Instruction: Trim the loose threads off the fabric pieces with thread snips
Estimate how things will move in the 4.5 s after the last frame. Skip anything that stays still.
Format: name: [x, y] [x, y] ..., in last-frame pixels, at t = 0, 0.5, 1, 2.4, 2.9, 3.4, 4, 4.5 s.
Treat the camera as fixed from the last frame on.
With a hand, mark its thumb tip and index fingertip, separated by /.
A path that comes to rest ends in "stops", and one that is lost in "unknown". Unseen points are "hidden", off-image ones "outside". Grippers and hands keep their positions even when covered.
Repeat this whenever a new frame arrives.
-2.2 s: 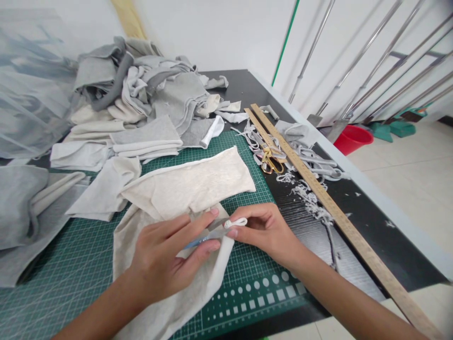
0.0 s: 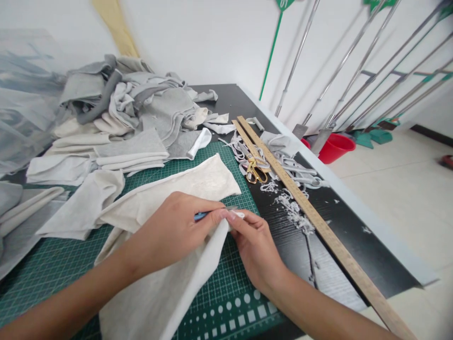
blue-handled thread snips: [208, 214] [211, 194] [218, 167] [180, 259] [180, 255] [182, 252] [192, 251] [191, 251]
cream fabric piece: [172, 264] [178, 240] [158, 253] [174, 233] [170, 235] stops
left hand: [225, 213]/[228, 221] [234, 193]/[231, 206] [244, 172]/[243, 168] [173, 263]/[190, 237] [166, 262]/[186, 246] [166, 272]/[183, 248] [162, 274]/[187, 254] [172, 274]/[191, 248]
right hand: [226, 213]/[227, 215] [232, 209]/[230, 211] [217, 222]/[219, 215] [202, 256]/[199, 253] [201, 254]/[195, 252] [201, 255]/[198, 254] stops

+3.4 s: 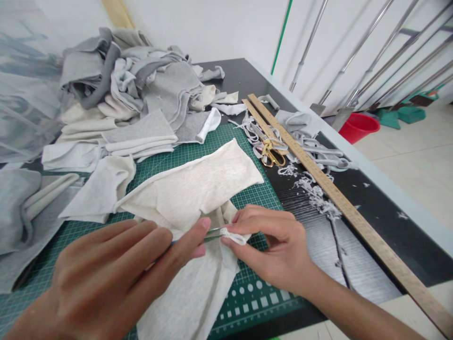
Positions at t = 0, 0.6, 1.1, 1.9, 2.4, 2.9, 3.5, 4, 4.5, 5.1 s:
blue-handled thread snips: [202, 237] [212, 236] [212, 236] [212, 229] [216, 218] [227, 206] [224, 188] [226, 172] [233, 199] [236, 151]
cream fabric piece: [190, 219] [190, 220] [189, 220] [192, 211] [187, 254] [188, 247] [187, 228] [188, 224] [188, 230] [188, 229]
left hand: [187, 256]/[204, 233] [183, 258]/[208, 239] [194, 259]/[212, 233] [201, 239]/[217, 219] [205, 225]/[224, 208] [221, 210]/[232, 198] [235, 192]/[242, 191] [242, 181]/[243, 171] [238, 213]/[232, 215] [256, 166]/[242, 174]
right hand: [224, 240]/[221, 239] [225, 239]/[223, 239] [226, 238]/[224, 239] [227, 232]/[228, 235] [228, 223]/[233, 227] [238, 212]/[241, 218] [240, 205]/[243, 212] [240, 206]/[242, 210] [234, 214]/[235, 219] [229, 218]/[232, 222]

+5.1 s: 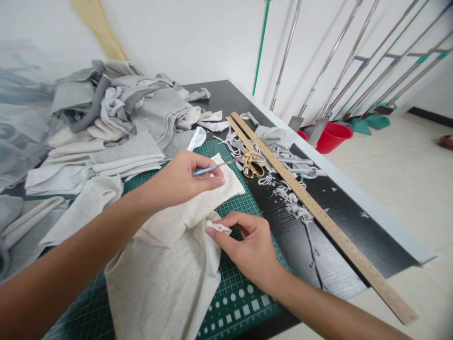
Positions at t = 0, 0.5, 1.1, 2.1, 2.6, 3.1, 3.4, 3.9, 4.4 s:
blue-handled thread snips: [211, 169] [247, 158] [103, 208] [77, 227] [114, 213] [69, 215] [21, 292] outside outside
cream fabric piece: [173, 244] [173, 245] [169, 256] [167, 260] [183, 247] [164, 262] [132, 300] [200, 266] [181, 284]
left hand: [228, 181]/[218, 188] [257, 163]/[259, 164] [116, 205]/[146, 202] [95, 231]/[107, 207] [127, 216]/[129, 207] [68, 216]/[89, 206] [19, 277]/[43, 255] unknown
right hand: [208, 229]/[211, 233] [210, 228]/[213, 232] [214, 235]/[209, 221] [229, 241]/[222, 221] [215, 170]/[192, 158] [210, 155]/[201, 157] [234, 175]/[214, 167] [288, 285]/[256, 274] [231, 284]/[213, 260]

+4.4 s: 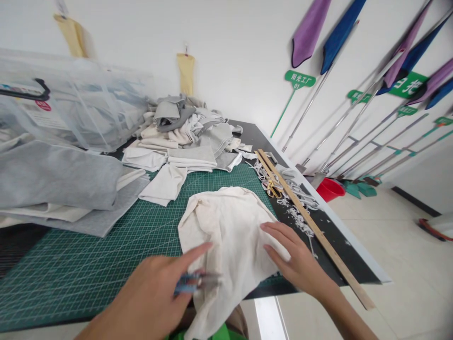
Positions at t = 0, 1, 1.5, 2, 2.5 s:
blue-handled thread snips: [196, 282] [160, 236] [170, 237] [160, 231] [153, 244]
cream fabric piece: [228, 247] [223, 240] [221, 248] [213, 251] [214, 249]
left hand: [183, 279]/[210, 245] [148, 235]/[167, 231] [163, 237]/[181, 225] [156, 232]/[171, 216] [158, 241]/[153, 234]
right hand: [269, 247]/[260, 230] [189, 297]/[176, 273] [231, 199]/[230, 189] [235, 199]/[237, 188] [242, 210]/[238, 198]

